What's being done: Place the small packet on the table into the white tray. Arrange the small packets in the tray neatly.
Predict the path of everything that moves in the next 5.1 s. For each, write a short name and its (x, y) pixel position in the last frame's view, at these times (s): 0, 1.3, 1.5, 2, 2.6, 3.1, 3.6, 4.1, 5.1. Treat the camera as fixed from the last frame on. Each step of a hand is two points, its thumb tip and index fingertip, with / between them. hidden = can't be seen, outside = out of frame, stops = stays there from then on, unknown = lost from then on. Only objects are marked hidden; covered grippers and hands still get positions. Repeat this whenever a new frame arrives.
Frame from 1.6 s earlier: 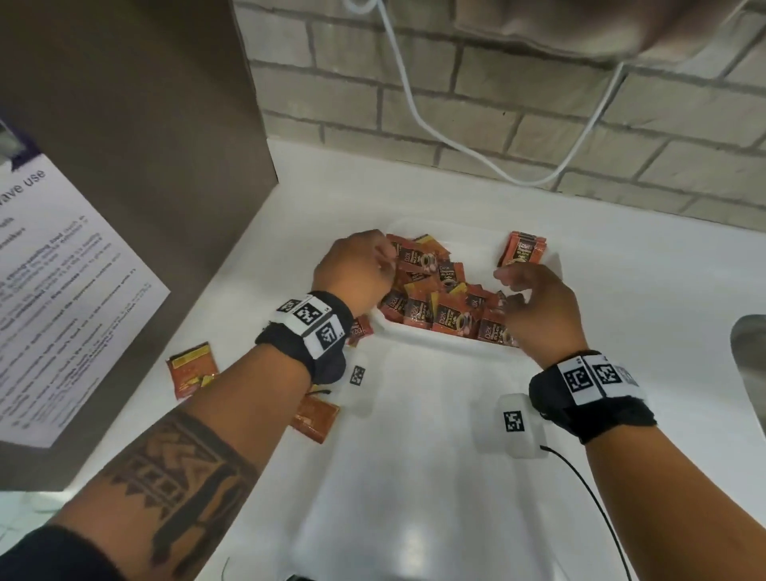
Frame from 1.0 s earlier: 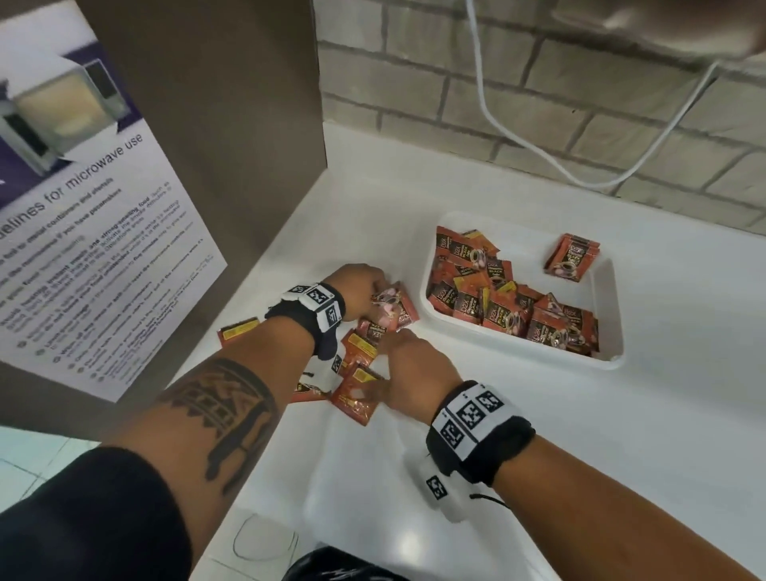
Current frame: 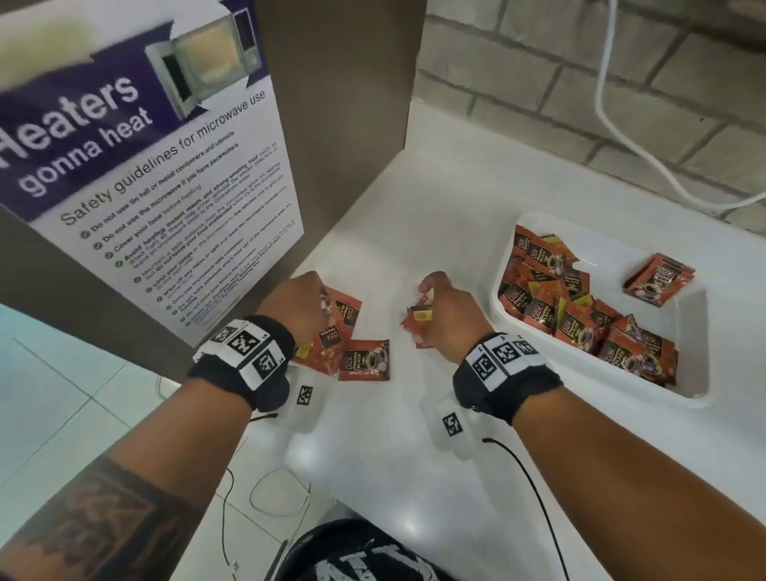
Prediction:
bunch of orange coffee packets: (335, 319) (355, 284) (333, 301) (339, 302) (397, 273) (587, 260) hidden hidden hidden
bunch of orange and yellow coffee packets: (419, 323) (366, 353) (368, 350) (380, 334) (431, 331) (638, 304) hidden hidden hidden
orange coffee packet with yellow label: (315, 353) (340, 336) (345, 354) hidden hidden hidden hidden hidden hidden
pile of orange coffee packets: (572, 311) (572, 311) (572, 311) (572, 311) (572, 311) (572, 311) (582, 305) (560, 317) (538, 336)
left hand: (328, 314)/(319, 299) (342, 284)/(335, 276) (322, 304)/(323, 304) (342, 319)/(333, 312) (389, 282)/(386, 272) (562, 258)/(551, 250) (571, 282)/(539, 233) (512, 298)/(518, 273) (562, 344)/(538, 272)
right hand: (410, 332)/(418, 297) (363, 368)/(376, 334) (373, 359)/(385, 317) (385, 317)/(387, 296) (418, 341)/(420, 303) (650, 302)/(643, 292) (634, 336)/(668, 332) (618, 358)/(642, 359) (556, 329)/(594, 328)

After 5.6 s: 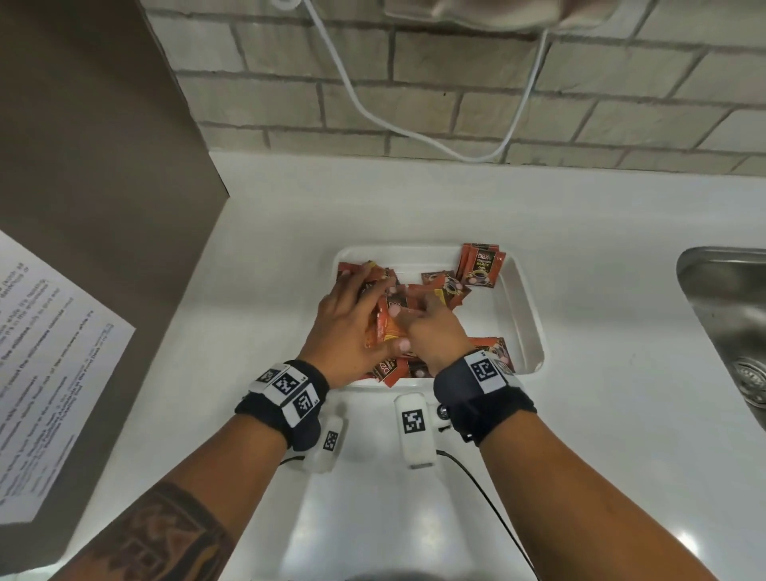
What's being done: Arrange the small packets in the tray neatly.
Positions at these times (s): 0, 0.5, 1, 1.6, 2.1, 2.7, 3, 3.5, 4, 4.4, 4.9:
pile of orange coffee packets: (389, 321) (401, 321) (403, 320) (415, 320) (434, 322) (437, 320) (441, 322) (443, 333) stops
stack of orange coffee packets: hidden hidden hidden hidden hidden hidden hidden (495, 274) (449, 254) (436, 263) (435, 260)
left hand: (406, 338)/(389, 278) (405, 328)/(389, 296) (411, 328)/(390, 268) (413, 326)/(410, 286) (425, 333)/(422, 307) (431, 333)/(422, 329) (433, 336)/(423, 329) (446, 315)/(440, 300) (450, 255)/(458, 230) (431, 254)/(441, 245) (420, 243)/(427, 248)
right hand: (392, 306)/(406, 295) (399, 276)/(428, 280) (405, 280)/(399, 276) (435, 288)/(425, 279) (492, 312)/(488, 300) (456, 313)/(460, 304) (463, 303)/(471, 291) (495, 264)/(501, 258) (448, 256)/(446, 247) (463, 279)/(465, 264) (485, 272)/(472, 256)

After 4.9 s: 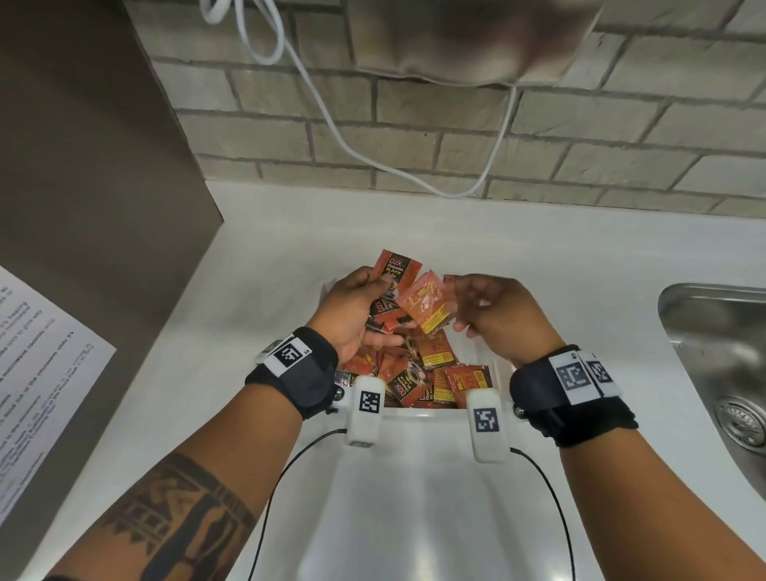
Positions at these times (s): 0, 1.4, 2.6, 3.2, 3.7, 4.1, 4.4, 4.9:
stack of orange coffee packets: (407, 292) (421, 289) (394, 287) (408, 294) (406, 289) (408, 294) (417, 296) (436, 306)
left hand: (392, 276)/(400, 280) (413, 291)/(405, 285) (407, 307)/(400, 268) (417, 308)/(407, 273) (400, 294)/(399, 263) (415, 294)/(397, 270) (437, 311)/(421, 282) (423, 318)/(415, 296)
right hand: (455, 305)/(442, 290) (429, 319)/(433, 297) (464, 276)/(457, 258) (411, 312)/(418, 302) (430, 308)/(424, 280) (420, 304)/(421, 283) (401, 327)/(396, 311) (429, 288)/(416, 287)

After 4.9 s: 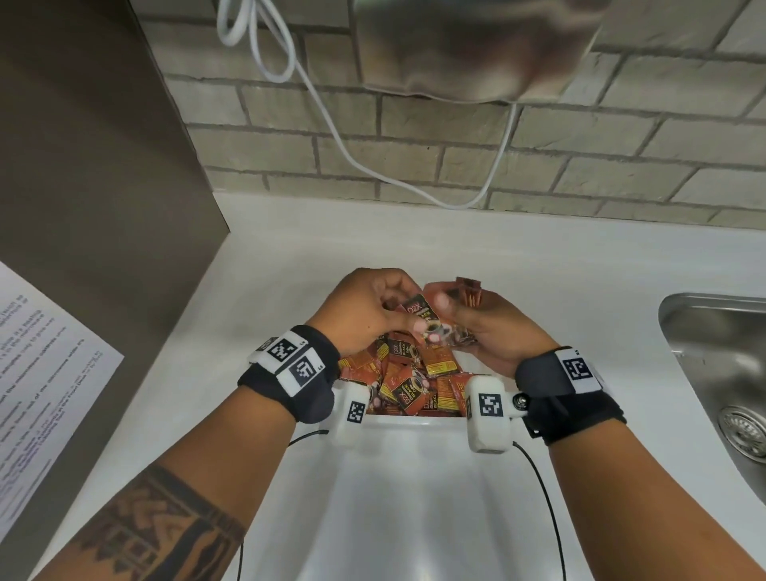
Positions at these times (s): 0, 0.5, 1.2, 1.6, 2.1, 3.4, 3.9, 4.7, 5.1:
stack of orange coffee packets: (440, 315) (448, 328) (468, 278) (429, 271) (418, 285) (420, 328) (437, 305) (435, 310) (418, 298)
left hand: (428, 326)/(420, 304) (453, 354)/(487, 289) (493, 299)/(436, 208) (453, 262)/(468, 260) (441, 277)/(447, 279) (432, 279)/(444, 321) (443, 309)/(446, 299) (446, 323)/(446, 304) (418, 293)/(418, 292)
right hand: (434, 297)/(420, 296) (429, 317)/(415, 311) (467, 293)/(462, 281) (445, 292)/(446, 277) (466, 384)/(458, 358) (462, 311)/(460, 301) (470, 311)/(462, 298) (452, 292)/(458, 279) (460, 313)/(458, 305)

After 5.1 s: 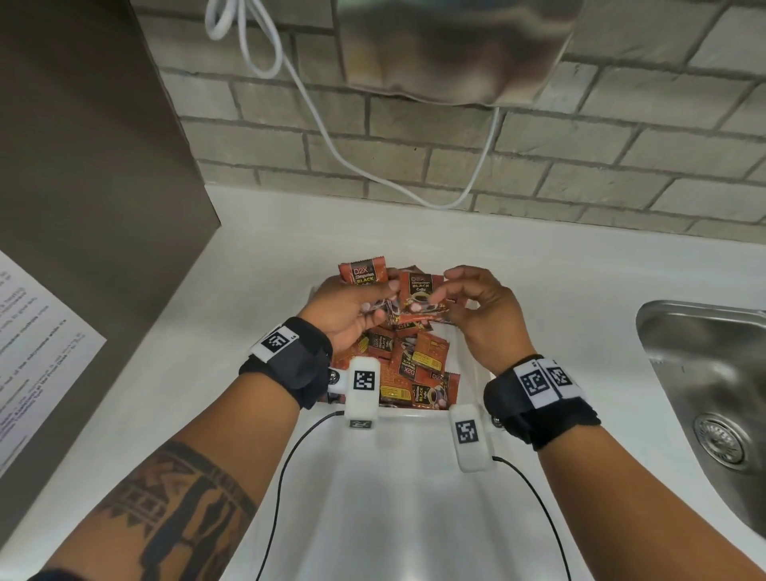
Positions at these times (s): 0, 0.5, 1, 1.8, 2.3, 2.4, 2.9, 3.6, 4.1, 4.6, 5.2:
stack of orange coffee packets: (395, 291) (394, 287) (384, 272) (389, 273) (397, 289) (404, 291) (456, 285) (416, 302) (418, 317) (424, 328) (426, 290)
left hand: (396, 287)/(396, 286) (393, 285)/(392, 272) (384, 268)/(381, 256) (399, 287)/(401, 269) (400, 279)/(404, 275) (414, 292)/(416, 288) (402, 285)/(405, 285) (429, 298)/(431, 305) (438, 311)/(448, 299) (449, 329)/(459, 309) (442, 308)/(446, 283)
right hand: (435, 308)/(432, 299) (444, 296)/(432, 305) (447, 297)/(441, 290) (469, 265)/(459, 261) (427, 302)/(427, 274) (424, 287)/(429, 263) (454, 279)/(444, 260) (418, 298)/(423, 255) (406, 335)/(389, 276) (413, 343)/(411, 302) (417, 322)/(410, 256)

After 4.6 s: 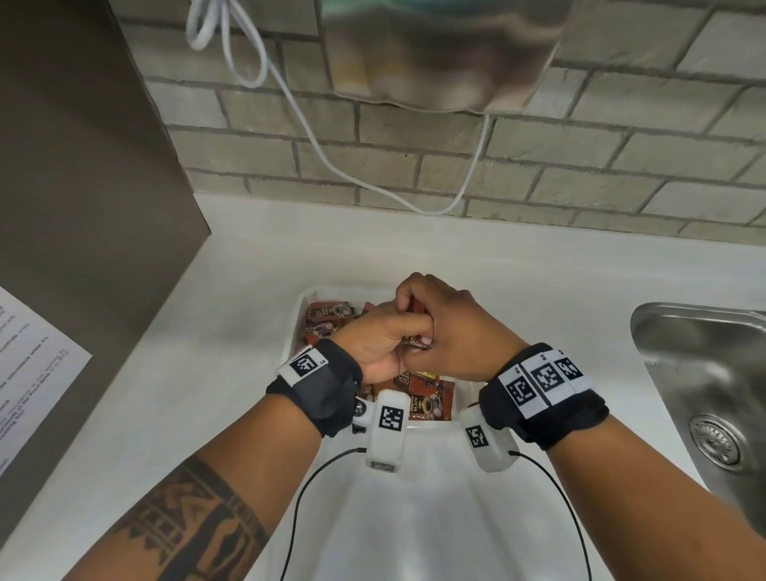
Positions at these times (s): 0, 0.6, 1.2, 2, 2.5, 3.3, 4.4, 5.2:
stack of orange coffee packets: (416, 339) (418, 300) (429, 304) (433, 355) (434, 354) (433, 337) (436, 358) (438, 351)
left hand: (442, 340)/(452, 318) (434, 318)/(438, 292) (445, 326)/(442, 290) (461, 357)/(449, 367) (461, 350)/(451, 357) (457, 343)/(455, 333) (462, 359)/(455, 366) (459, 352)/(456, 349)
right hand: (406, 355)/(403, 313) (409, 333)/(402, 266) (440, 287)/(439, 283) (452, 304)/(445, 309) (453, 305)/(450, 296) (444, 327)/(446, 320) (451, 302)/(451, 305) (458, 294)/(456, 296)

